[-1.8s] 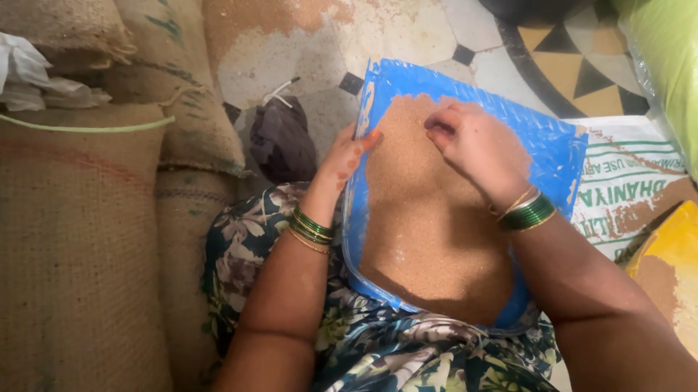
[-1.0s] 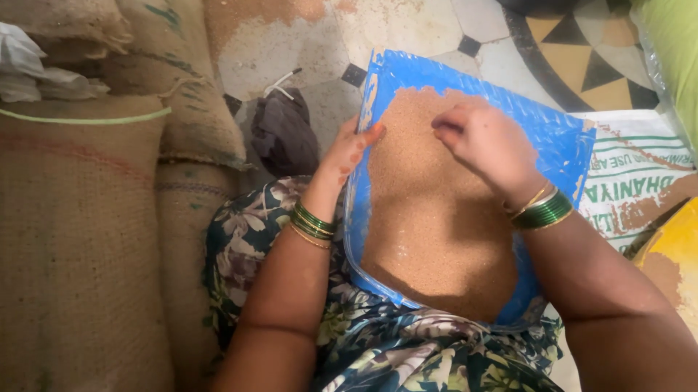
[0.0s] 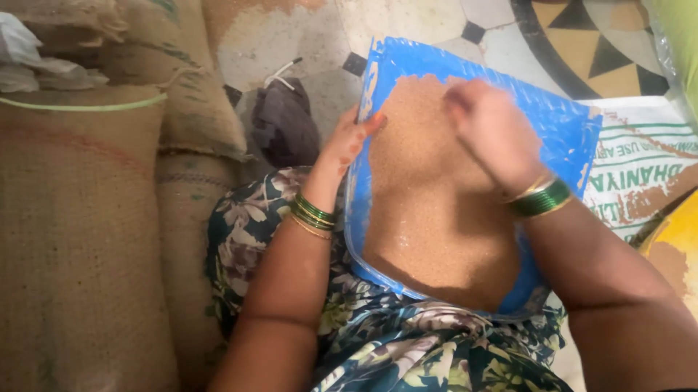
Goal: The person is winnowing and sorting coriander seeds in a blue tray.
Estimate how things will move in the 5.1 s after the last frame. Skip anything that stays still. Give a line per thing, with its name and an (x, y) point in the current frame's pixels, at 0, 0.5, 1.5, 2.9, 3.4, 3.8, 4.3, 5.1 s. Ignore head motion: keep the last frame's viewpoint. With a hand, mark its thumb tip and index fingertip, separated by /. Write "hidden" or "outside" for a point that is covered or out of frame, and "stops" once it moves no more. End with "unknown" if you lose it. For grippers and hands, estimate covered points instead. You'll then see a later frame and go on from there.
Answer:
left hand: (381, 117)/(385, 101) (358, 95)/(388, 99) (389, 115)/(389, 99) (382, 99)/(386, 95) stops
right hand: (458, 100)/(457, 93) (411, 143)/(400, 133) (448, 202)/(422, 179) (420, 138)/(407, 132) (423, 193)/(423, 193) (441, 173)/(427, 156) (428, 106)/(407, 100) (459, 60)/(449, 23)

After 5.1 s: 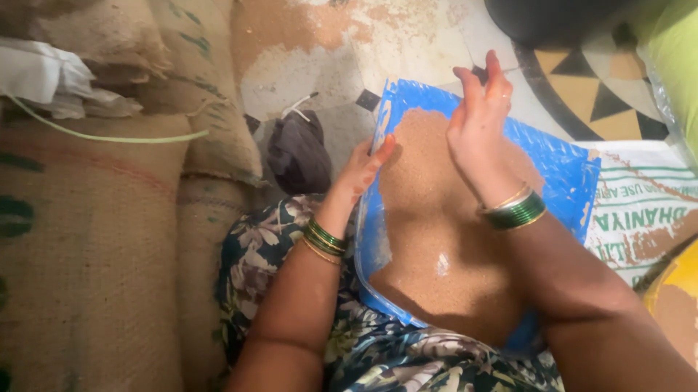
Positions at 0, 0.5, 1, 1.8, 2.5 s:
left hand: (391, 140)/(395, 135) (387, 154)/(389, 137) (388, 150)/(388, 141) stops
right hand: (465, 107)/(456, 75) (548, 188)/(542, 188) (534, 147)/(514, 131) (487, 140)/(488, 133) (460, 211)/(436, 191)

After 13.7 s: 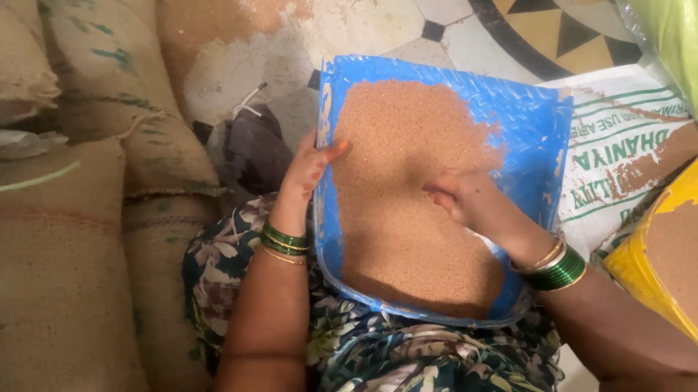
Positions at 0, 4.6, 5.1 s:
blue winnowing tray: (438, 192) (443, 176) (448, 179)

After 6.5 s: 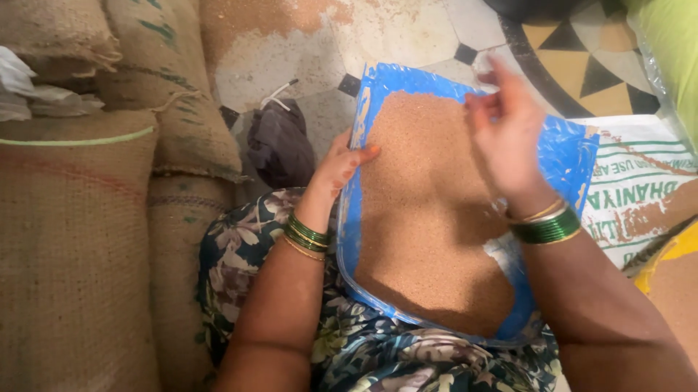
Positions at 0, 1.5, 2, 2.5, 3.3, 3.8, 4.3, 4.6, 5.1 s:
blue winnowing tray: (458, 205) (459, 207) (460, 203) (472, 197) (462, 202) (466, 205) (463, 204) (458, 204) (453, 205)
left hand: (378, 150)/(378, 123) (378, 151)/(378, 129) (378, 149)/(379, 125) (385, 149)/(384, 124) (379, 148)/(380, 126) (356, 133)/(373, 121) (363, 134)/(370, 141) (363, 130)/(370, 126) (362, 131)/(365, 141)
right hand: (465, 103)/(469, 88) (462, 132)/(447, 121) (485, 138)/(497, 100) (416, 309)/(383, 284) (483, 234)/(456, 208) (468, 259)/(430, 224) (421, 227)/(403, 185) (502, 218)/(501, 220) (467, 189)/(440, 157)

